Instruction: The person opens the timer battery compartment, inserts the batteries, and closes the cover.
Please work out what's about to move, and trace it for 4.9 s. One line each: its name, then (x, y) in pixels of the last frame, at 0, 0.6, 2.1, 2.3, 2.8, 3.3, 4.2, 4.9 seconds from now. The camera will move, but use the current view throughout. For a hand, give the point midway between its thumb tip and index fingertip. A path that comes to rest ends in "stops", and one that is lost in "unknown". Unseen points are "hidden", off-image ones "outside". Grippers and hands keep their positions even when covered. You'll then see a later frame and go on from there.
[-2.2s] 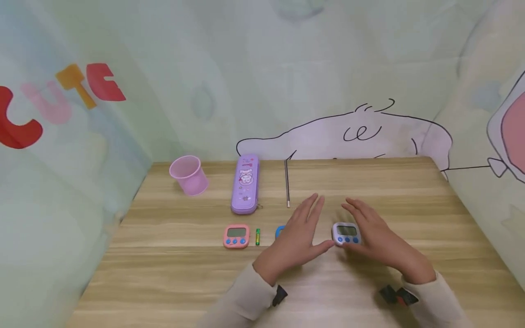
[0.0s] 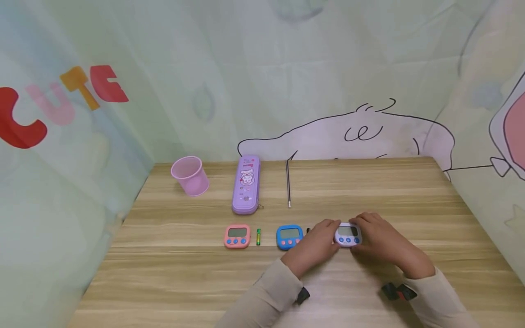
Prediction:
white digital timer: (348, 235) (348, 235) (310, 261) (308, 261) (305, 259) (302, 260) (298, 260) (295, 264)
left hand: (329, 231) (329, 231) (292, 258) (289, 256) (287, 252) (286, 250) (285, 251) (284, 255)
right hand: (341, 233) (340, 234) (304, 260) (301, 260) (298, 258) (295, 259) (290, 259) (289, 262)

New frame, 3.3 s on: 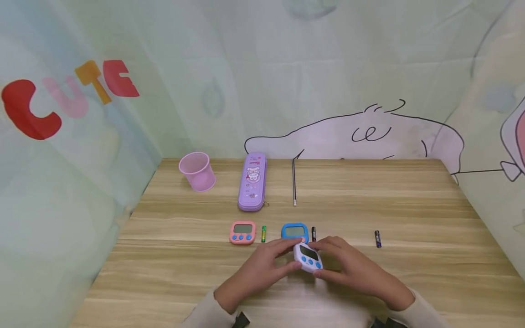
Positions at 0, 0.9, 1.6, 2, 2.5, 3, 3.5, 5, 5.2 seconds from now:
white digital timer: (308, 258) (303, 257) (300, 262) (301, 263) (302, 265) (301, 265) (300, 266) (295, 266) (296, 266)
left hand: (292, 248) (290, 248) (289, 252) (288, 252) (288, 255) (284, 259) stops
right hand: (300, 257) (296, 257) (294, 260) (297, 259) (299, 262) (301, 261) (300, 262) (288, 255) (288, 255)

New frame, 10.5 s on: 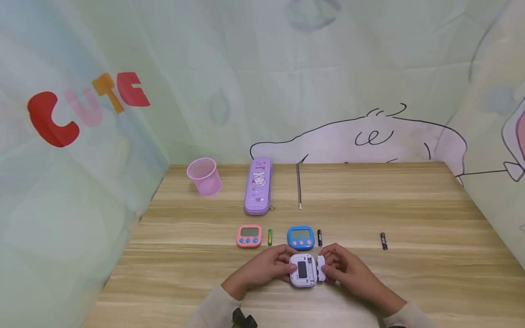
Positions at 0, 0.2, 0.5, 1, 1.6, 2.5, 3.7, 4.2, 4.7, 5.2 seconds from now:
right hand: (310, 259) (312, 257) (314, 257) (314, 258) (314, 258) (344, 244) (370, 238) stops

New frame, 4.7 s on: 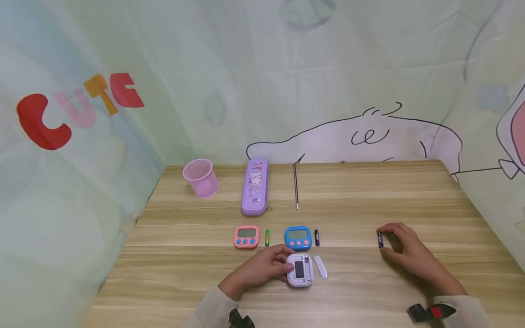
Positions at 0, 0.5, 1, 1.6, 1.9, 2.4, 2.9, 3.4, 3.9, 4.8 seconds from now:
black and purple battery: (381, 240) (380, 238) (376, 233) (363, 236) (353, 240) (338, 241) (320, 243) (307, 258) (306, 263) (306, 268)
right hand: (367, 238) (366, 236) (363, 232) (350, 234) (340, 237) (325, 238) (309, 240) (295, 253) (294, 260) (295, 267)

